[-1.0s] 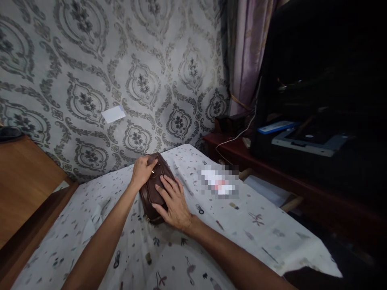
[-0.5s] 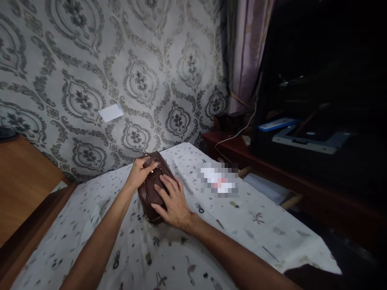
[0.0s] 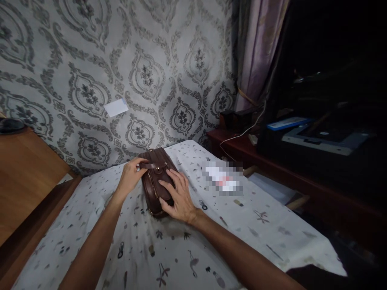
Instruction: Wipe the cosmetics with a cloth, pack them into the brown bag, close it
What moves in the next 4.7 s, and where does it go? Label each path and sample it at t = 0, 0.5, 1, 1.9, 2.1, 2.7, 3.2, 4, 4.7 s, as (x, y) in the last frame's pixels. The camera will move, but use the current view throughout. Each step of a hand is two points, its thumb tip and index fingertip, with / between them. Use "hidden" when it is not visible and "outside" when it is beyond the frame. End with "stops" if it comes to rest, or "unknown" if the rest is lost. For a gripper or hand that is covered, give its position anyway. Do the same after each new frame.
left hand: (146, 167)/(149, 163) (143, 166)/(147, 166) (145, 169)/(149, 170) (166, 166)/(169, 165) (164, 162)/(165, 162) (167, 172)/(169, 173) (151, 175)/(154, 170) (149, 184)/(153, 184) (150, 191)/(148, 180)
right hand: (162, 197)/(159, 182) (159, 197)/(158, 181) (159, 196)/(157, 181) (165, 199)/(166, 181) (171, 198)/(166, 186) (166, 197)/(164, 186) (166, 199)/(170, 181) (166, 196)/(173, 175) (165, 196)/(173, 175)

